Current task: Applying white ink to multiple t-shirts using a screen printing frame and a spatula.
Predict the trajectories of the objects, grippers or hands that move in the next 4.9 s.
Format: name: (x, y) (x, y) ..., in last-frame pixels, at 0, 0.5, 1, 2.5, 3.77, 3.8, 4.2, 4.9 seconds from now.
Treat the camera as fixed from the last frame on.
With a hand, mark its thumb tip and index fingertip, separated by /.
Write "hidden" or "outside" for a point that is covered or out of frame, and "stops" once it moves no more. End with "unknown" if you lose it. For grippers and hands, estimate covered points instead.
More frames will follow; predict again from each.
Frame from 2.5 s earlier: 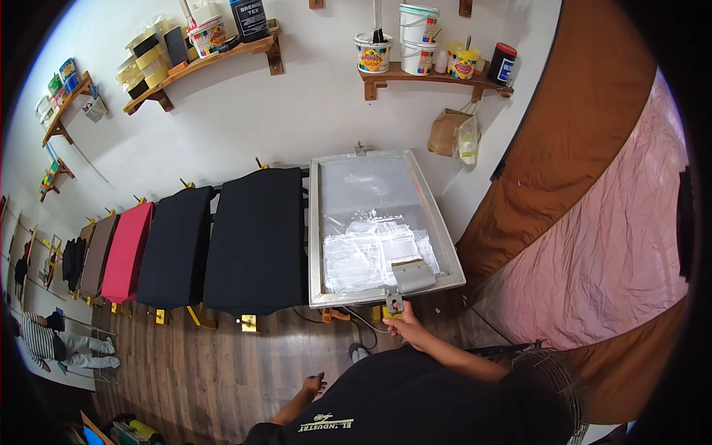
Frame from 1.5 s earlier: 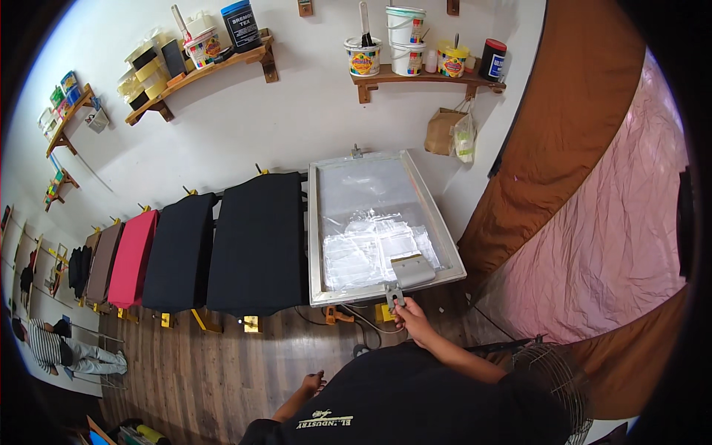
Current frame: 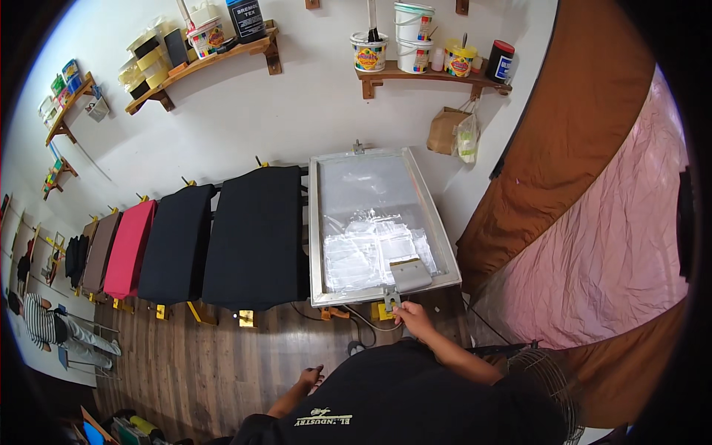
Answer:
gray-handled squeegee: (411, 276) (411, 276) (411, 276) (400, 248) (401, 252) (401, 249) (405, 264) (399, 251)
left hand: (323, 364)/(321, 370) (326, 362)/(323, 369) (324, 366)/(322, 373) (400, 255)/(392, 250) (395, 257)/(389, 253) (394, 253)/(389, 249) (393, 264)/(393, 261) (393, 257)/(389, 252)
right hand: (395, 308)/(395, 315) (393, 310)/(394, 316) (401, 320)/(405, 324) (407, 259)/(405, 252) (408, 260)/(405, 254) (407, 256)/(405, 250) (409, 269)/(405, 262) (405, 259)/(404, 253)

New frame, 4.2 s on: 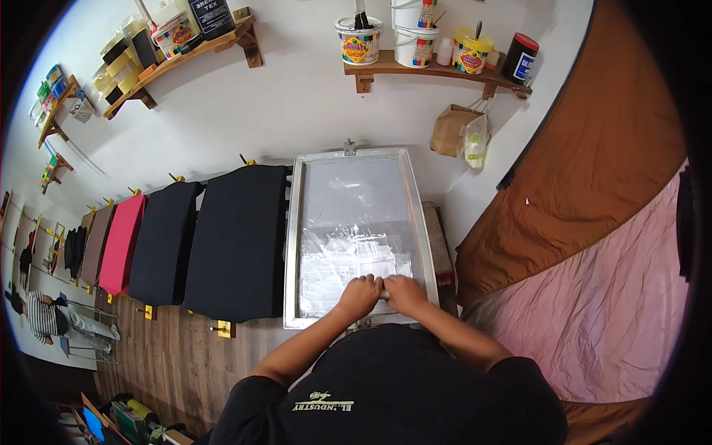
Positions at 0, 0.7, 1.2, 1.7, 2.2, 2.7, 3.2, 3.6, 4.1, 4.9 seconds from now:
gray-handled squeegee: (384, 294) (380, 278) (381, 281) (380, 300) (379, 274) (379, 280) (378, 295) (379, 263) (381, 293) (379, 270)
left hand: (373, 290)/(373, 285) (374, 280)/(370, 275) (375, 288)/(370, 281) (371, 298)/(369, 297) (370, 275)/(369, 273) (372, 285)/(368, 282) (371, 295)/(368, 292) (372, 270)/(369, 265) (373, 295)/(369, 292) (374, 274)/(371, 269)
right hand: (390, 295)/(387, 287) (387, 284)/(388, 277) (386, 289)/(386, 281) (388, 301)/(385, 292) (387, 279)/(386, 271) (388, 288)/(386, 281) (387, 298)/(384, 290) (384, 269)/(384, 262) (388, 300)/(389, 292) (386, 277)/(386, 268)

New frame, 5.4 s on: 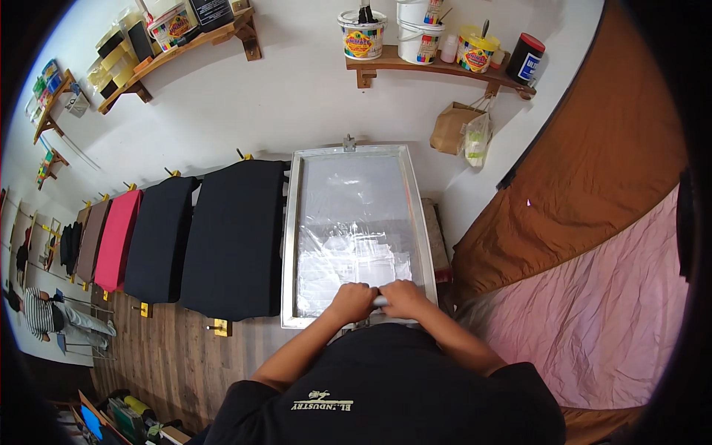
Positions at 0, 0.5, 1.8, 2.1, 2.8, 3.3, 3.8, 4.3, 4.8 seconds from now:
gray-handled squeegee: (379, 300) (379, 285) (377, 277) (378, 301) (377, 299) (376, 287) (377, 266) (379, 297) (377, 295)
left hand: (372, 300)/(370, 296) (370, 284)/(370, 280) (370, 279)/(369, 274) (368, 299)/(367, 295) (369, 297)/(366, 293) (367, 286)/(368, 281) (371, 272)/(369, 264) (372, 299)/(371, 294) (365, 294)/(366, 289)
right hand: (385, 307)/(386, 296) (386, 289)/(384, 280) (384, 284)/(383, 273) (385, 306)/(383, 293) (383, 304)/(383, 292) (383, 293)/(381, 281) (384, 273)/(383, 263) (385, 305)/(387, 294) (383, 299)/(381, 287)

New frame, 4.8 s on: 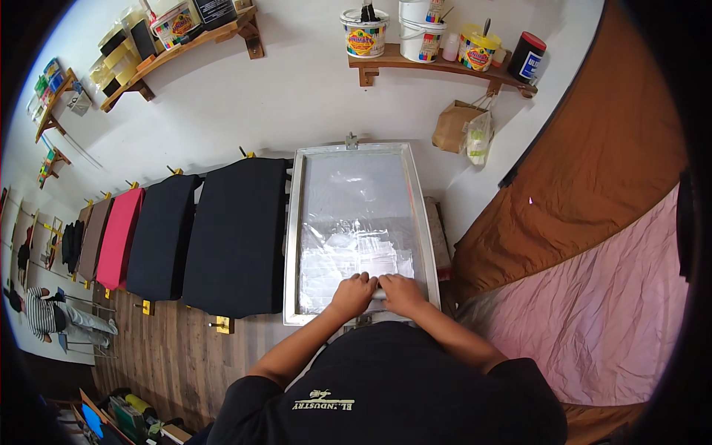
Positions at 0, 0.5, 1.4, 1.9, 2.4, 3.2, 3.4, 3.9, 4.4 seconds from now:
gray-handled squeegee: (379, 293) (379, 258) (379, 286) (380, 260) (381, 297) (379, 275) (378, 260) (380, 291) (380, 299)
left hand: (367, 291)/(369, 286) (372, 265)/(369, 258) (367, 286)/(368, 281) (374, 265)/(372, 260) (373, 298)/(370, 294) (373, 281)/(368, 275) (372, 268)/(368, 261) (372, 294)/(369, 289) (369, 297)/(371, 292)
right hand: (385, 296)/(383, 284) (386, 266)/(386, 256) (386, 291)/(383, 280) (388, 267)/(386, 257) (388, 305)/(386, 293) (386, 284)/(385, 273) (383, 268)/(383, 258) (387, 298)/(386, 287) (388, 302)/(387, 291)

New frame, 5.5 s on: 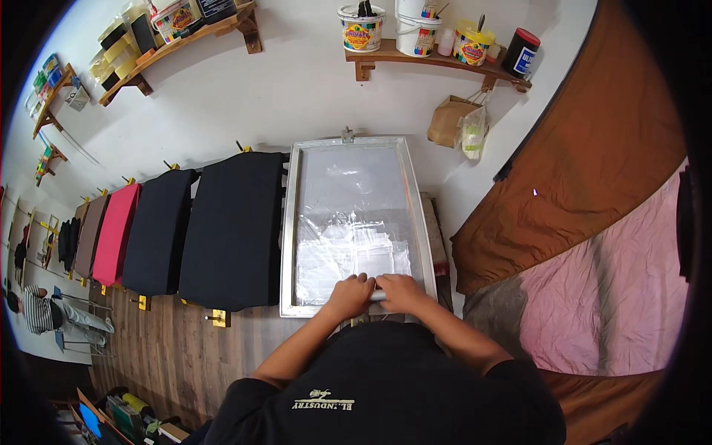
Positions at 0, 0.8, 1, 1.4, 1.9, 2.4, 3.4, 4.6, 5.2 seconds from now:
gray-handled squeegee: (377, 295) (376, 310) (380, 306) stops
left hand: (369, 296)/(368, 288) (368, 324)/(365, 300) (354, 307)/(355, 290) (273, 283)/(281, 280) (281, 282)/(281, 279) (285, 282)/(282, 285) (280, 275)/(286, 291) stops
right hand: (383, 300)/(381, 287) (380, 324)/(382, 301) (397, 293)/(397, 281) (443, 266)/(437, 267) (436, 271)/(431, 272) (436, 271)/(434, 278) (444, 264)/(441, 279) (435, 273)/(443, 283) (443, 270)/(441, 280)

